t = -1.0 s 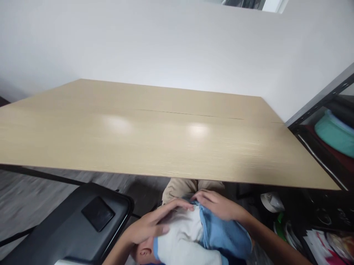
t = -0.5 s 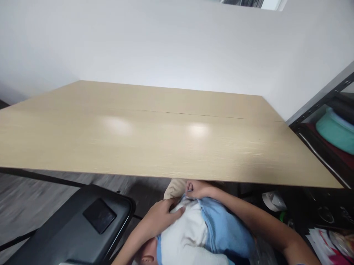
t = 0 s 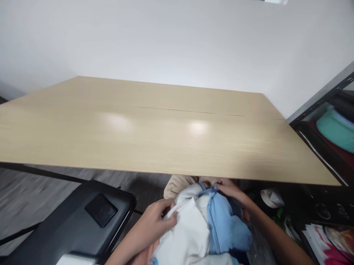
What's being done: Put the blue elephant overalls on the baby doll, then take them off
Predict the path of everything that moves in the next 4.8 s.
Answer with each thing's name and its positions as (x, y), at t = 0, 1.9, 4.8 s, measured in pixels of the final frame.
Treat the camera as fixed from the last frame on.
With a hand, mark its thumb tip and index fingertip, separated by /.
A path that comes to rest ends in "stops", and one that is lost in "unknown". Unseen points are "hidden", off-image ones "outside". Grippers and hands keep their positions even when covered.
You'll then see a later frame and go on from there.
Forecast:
baby doll in white outfit: (187, 236) (188, 225) (201, 144)
left hand: (176, 214)/(171, 219) (174, 197)/(175, 203) (187, 98)/(200, 96)

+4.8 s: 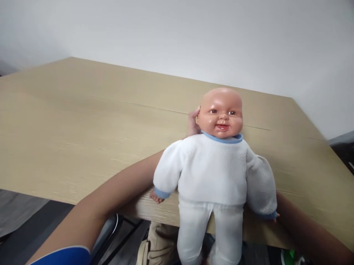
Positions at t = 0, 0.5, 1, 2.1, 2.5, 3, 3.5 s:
baby doll in white outfit: (213, 180) (211, 152) (207, 144) (207, 145) (207, 143) stops
left hand: (199, 105)/(219, 104) (201, 95)/(218, 95) (192, 91)/(206, 93) (200, 93)/(213, 100) (202, 92)/(215, 98) stops

